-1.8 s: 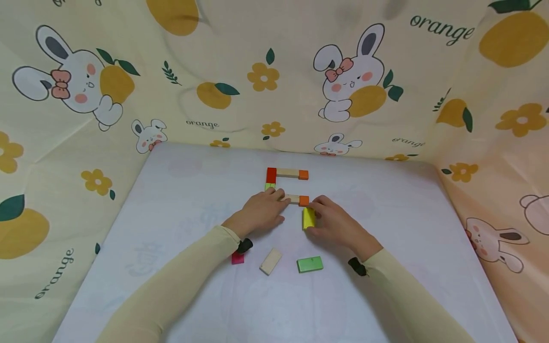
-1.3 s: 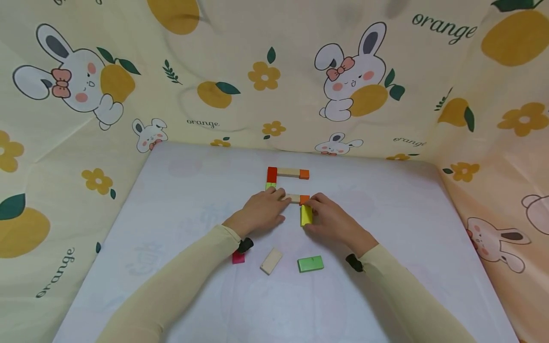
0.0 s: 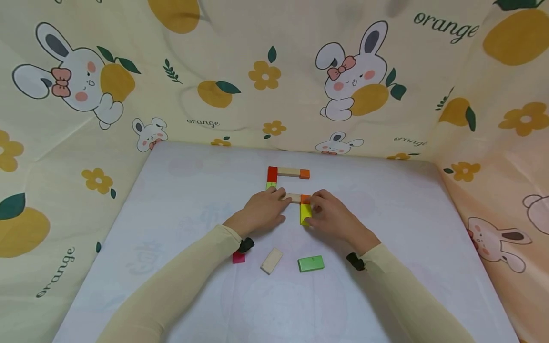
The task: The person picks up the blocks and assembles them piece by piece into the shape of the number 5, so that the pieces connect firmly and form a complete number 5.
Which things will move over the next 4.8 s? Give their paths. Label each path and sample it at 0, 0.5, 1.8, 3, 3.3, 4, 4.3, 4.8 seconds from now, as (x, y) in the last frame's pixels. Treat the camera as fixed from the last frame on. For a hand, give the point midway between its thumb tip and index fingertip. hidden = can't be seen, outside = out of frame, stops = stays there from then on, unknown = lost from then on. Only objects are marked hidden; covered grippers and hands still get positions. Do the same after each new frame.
green rectangular block: (311, 263) (311, 263) (311, 263) (314, 262) (315, 263) (308, 246) (303, 235) (301, 232)
left hand: (293, 210) (294, 209) (295, 209) (318, 267) (316, 265) (311, 248) (307, 236) (305, 233)

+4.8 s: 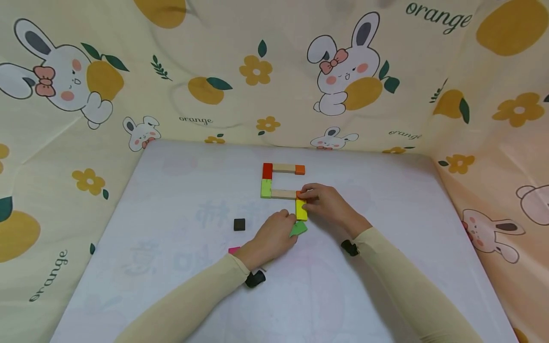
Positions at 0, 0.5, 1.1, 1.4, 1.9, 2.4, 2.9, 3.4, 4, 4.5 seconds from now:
plain wooden rectangular block: (268, 259) (268, 259) (268, 259) (268, 259) (268, 259) (268, 257) (268, 256) (270, 249) (275, 237) (275, 237)
left hand: (301, 229) (301, 230) (301, 229) (294, 225) (280, 251) (277, 257) (276, 255) (276, 248) (282, 233) (282, 233)
right hand: (306, 202) (306, 202) (306, 202) (312, 204) (313, 229) (308, 236) stops

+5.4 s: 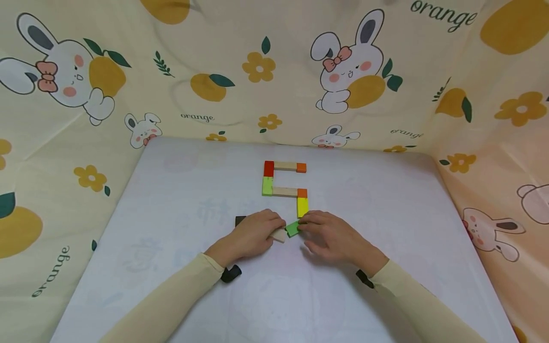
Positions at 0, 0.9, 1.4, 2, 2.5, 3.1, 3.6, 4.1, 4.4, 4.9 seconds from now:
black square block: (239, 220) (239, 220) (241, 222) (249, 219) (260, 221) stops
pink square block: (235, 250) (235, 250) (235, 250) (235, 250) (235, 250) (235, 250) (235, 250) (236, 250) (238, 247) (244, 217)
left hand: (284, 230) (245, 219) (247, 222) (255, 221) (266, 222) (269, 221) (247, 239) (243, 250) (244, 248) (252, 219)
right hand: (307, 236) (299, 242) stops

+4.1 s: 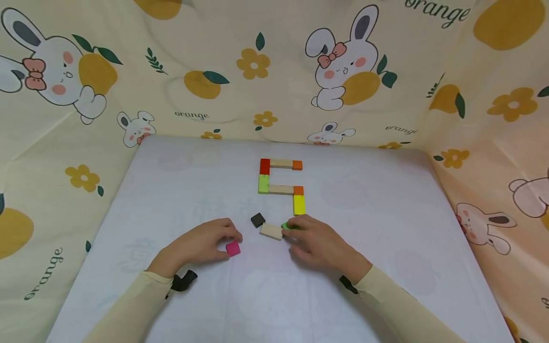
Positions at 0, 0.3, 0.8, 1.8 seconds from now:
pink square block: (232, 249) (234, 246) (240, 215) (255, 208)
left hand: (240, 249) (240, 247) (248, 217) (262, 210)

